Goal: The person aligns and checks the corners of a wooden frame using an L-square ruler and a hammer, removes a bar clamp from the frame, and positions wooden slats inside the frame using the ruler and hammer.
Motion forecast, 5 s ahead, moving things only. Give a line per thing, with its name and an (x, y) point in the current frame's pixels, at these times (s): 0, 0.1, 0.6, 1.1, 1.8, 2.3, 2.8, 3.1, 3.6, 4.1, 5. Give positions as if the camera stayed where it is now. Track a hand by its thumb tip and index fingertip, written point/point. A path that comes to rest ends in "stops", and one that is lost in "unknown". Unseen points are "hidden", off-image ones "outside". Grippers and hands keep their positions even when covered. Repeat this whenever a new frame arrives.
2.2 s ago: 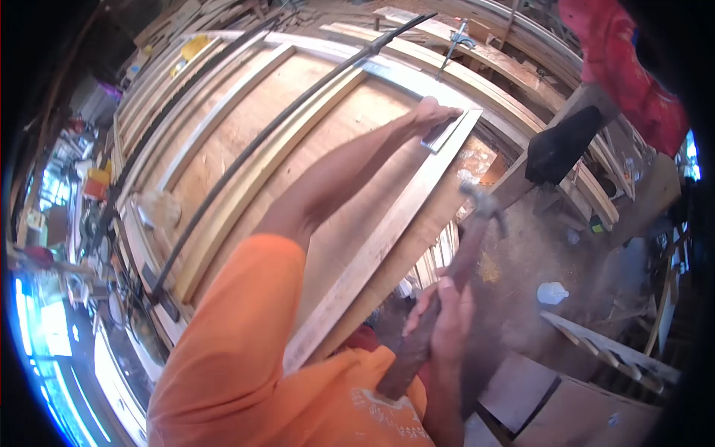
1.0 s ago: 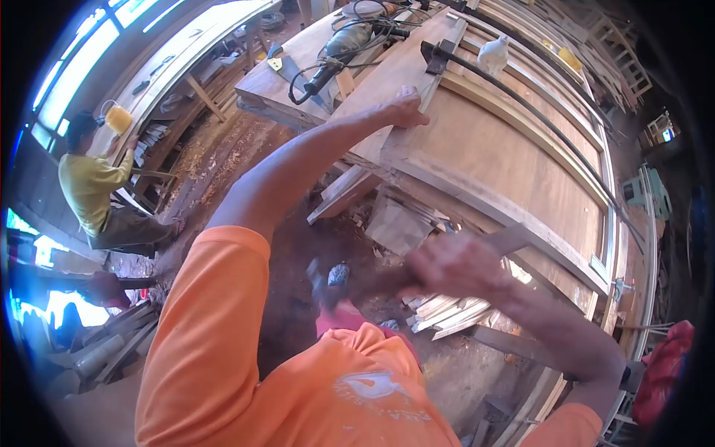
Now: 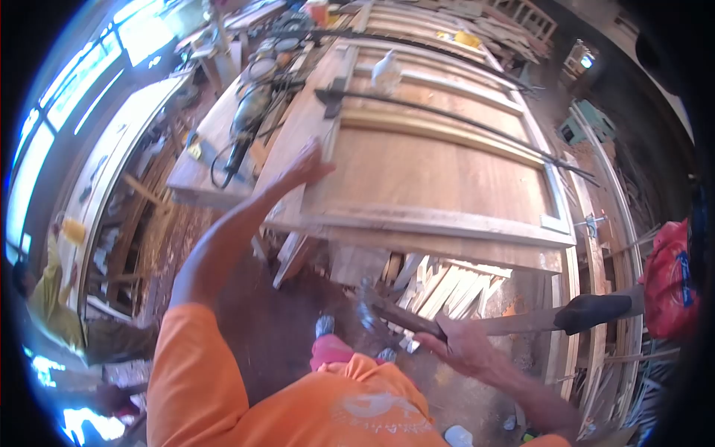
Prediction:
claw hammer with wooden handle: (404, 318) (444, 305) (588, 204) (578, 205) (611, 253) (519, 376) (517, 357) (497, 377) (509, 374) (520, 371) (522, 374)
left hand: (333, 163)/(313, 135) (333, 164)/(312, 135) (328, 164)/(314, 133) (332, 164)/(314, 131) (416, 143)/(413, 123) (557, 232)/(556, 222) (559, 227)/(556, 218) (544, 204)/(535, 196) (556, 200)/(549, 191) (558, 202)/(551, 192) (563, 244)/(566, 228)
right hand: (417, 339)/(442, 333) (448, 328)/(464, 330) (585, 212)/(592, 218) (571, 210)/(570, 218) (602, 249)/(598, 248) (512, 374)/(509, 377) (510, 354)/(506, 358) (488, 380)/(486, 385) (500, 400)/(501, 404) (516, 382)/(514, 386) (519, 384)/(516, 389)

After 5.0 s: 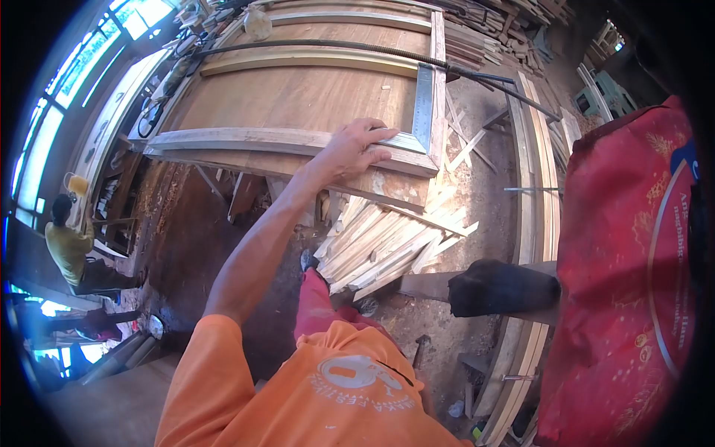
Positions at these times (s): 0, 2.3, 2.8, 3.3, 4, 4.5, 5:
left hand: (385, 153)/(396, 128) (396, 137)/(398, 128) (409, 144)/(408, 133) (410, 141)/(405, 130) (412, 139)/(409, 126) stops

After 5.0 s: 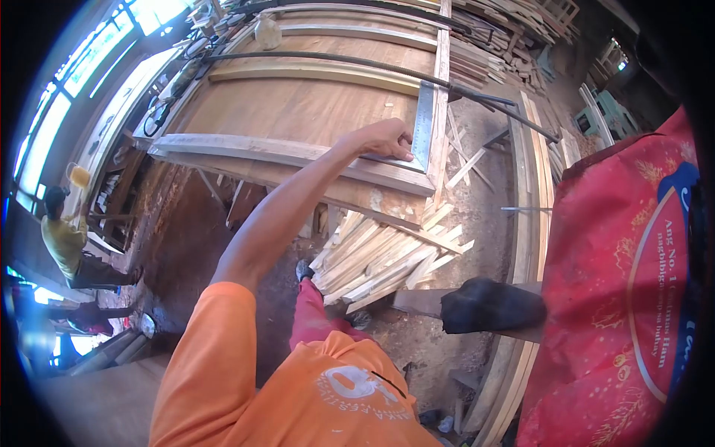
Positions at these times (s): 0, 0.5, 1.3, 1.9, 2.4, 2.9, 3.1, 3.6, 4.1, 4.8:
claw hammer with wooden handle: (407, 374) (411, 368) (413, 369) (408, 369) (427, 343) (495, 193) (504, 182) (510, 180) (514, 164) (500, 191)
left hand: (410, 157)/(408, 143) (412, 161)/(404, 149) (411, 164)/(403, 153) (413, 165)/(405, 153) (413, 164)/(404, 153) (417, 162)/(417, 130) (416, 162)/(418, 133) (416, 160)/(418, 133) (416, 161)/(416, 139) (416, 162)/(408, 149)
right hand: (401, 381)/(397, 383) (402, 382)/(396, 383) (401, 381)/(398, 382) (400, 383)/(398, 384) (416, 352)/(418, 348) (502, 185)/(486, 188) (511, 161)/(500, 162) (517, 157)/(502, 158) (518, 150)/(503, 154) (510, 173)/(491, 178)

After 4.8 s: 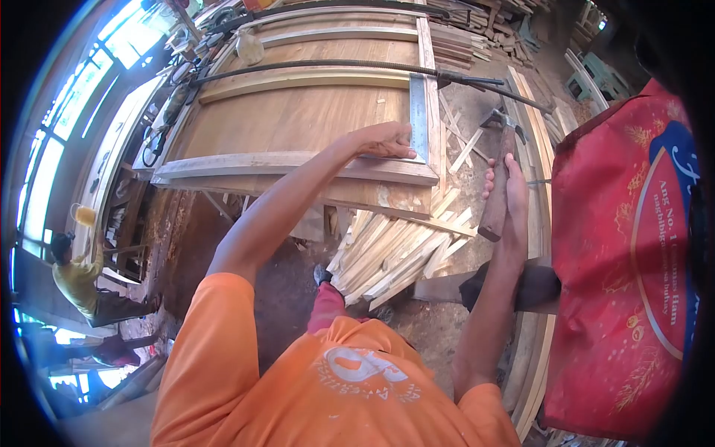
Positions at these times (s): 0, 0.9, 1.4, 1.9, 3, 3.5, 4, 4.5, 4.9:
claw hammer with wooden handle: (500, 170) (469, 162) (496, 170) (492, 161) (487, 190) (434, 209) (433, 208) (422, 199) (406, 210)
metal L-square ruler: (419, 141) (420, 141) (419, 140) (420, 140) (388, 120) (377, 101) (384, 101) (364, 90) (354, 87)
left hand: (416, 153)/(406, 142) (419, 152)/(401, 140) (419, 153)/(400, 138) (419, 152)/(400, 137) (396, 145)/(387, 133) (381, 144)/(406, 120) (389, 140)/(407, 121) stops
right hand: (508, 151)/(490, 159) (474, 142)/(464, 157) (499, 153)/(483, 163) (499, 152)/(478, 166) (459, 171)/(448, 181) (398, 173)/(395, 188) (394, 174)/(391, 187) (367, 169)/(370, 179) (319, 178)/(347, 193)

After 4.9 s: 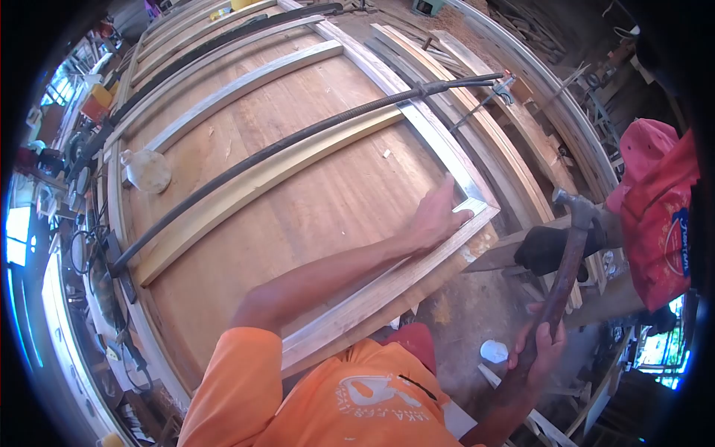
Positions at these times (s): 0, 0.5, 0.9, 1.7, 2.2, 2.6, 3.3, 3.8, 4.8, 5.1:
claw hammer with wooden handle: (562, 279) (410, 222) (319, 222) hidden hidden (341, 198) stops
metal L-square ruler: (467, 192) (349, 305) (258, 299) hidden hidden hidden (266, 264) stops
long round bar clamp with threaded screw and wing handle: (302, 134) (302, 134) (302, 134) (302, 134) (302, 134) (302, 134) (361, 119) (394, 98) (443, 37) (461, 15)
left hand: (471, 209)/(450, 172) (358, 361)/(352, 334) (291, 328)/(279, 305) (537, 302)/(537, 282) (581, 235)/(576, 233) (575, 176)/(565, 171) (473, 84)/(470, 88) (441, 90)/(432, 93) (462, 37)/(450, 38) (493, 154)/(486, 154)
right hand: (550, 318)/(536, 303) (470, 263)/(457, 219) (345, 241)/(320, 210) (593, 317)/(591, 313) (581, 184)/(577, 178) (485, 54)/(483, 60) (438, 73)/(448, 80) (484, 61)/(478, 67) (432, 88)/(444, 105) outside

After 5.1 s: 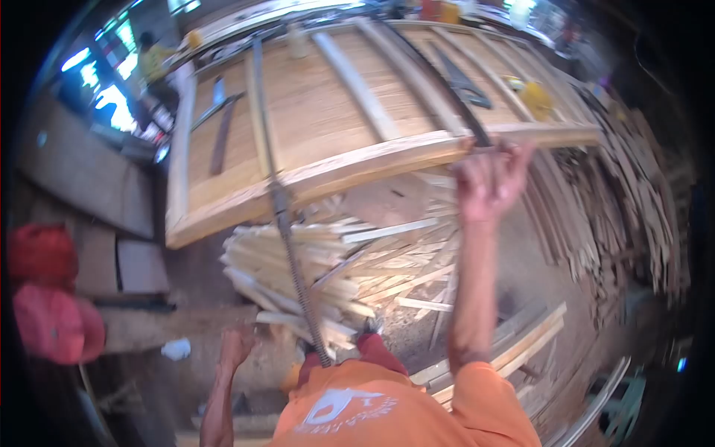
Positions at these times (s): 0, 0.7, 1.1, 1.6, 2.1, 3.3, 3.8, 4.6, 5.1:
long round bar clamp with threaded screw and wing handle: (271, 162) (234, 185) (218, 187) (229, 176) (238, 156) (432, 264) (421, 275) (415, 280) (401, 238)
left hand: (251, 328)/(253, 317) (186, 153)/(196, 144) (198, 138)/(214, 139) (208, 116)/(220, 121) (260, 125)/(248, 130) (460, 216)/(450, 203) unknown
right hand: (520, 140)/(509, 150) (356, 207)/(316, 217) (321, 224)/(306, 227) (334, 217)/(308, 217) (302, 310)/(304, 307) (397, 396)/(393, 404) unknown

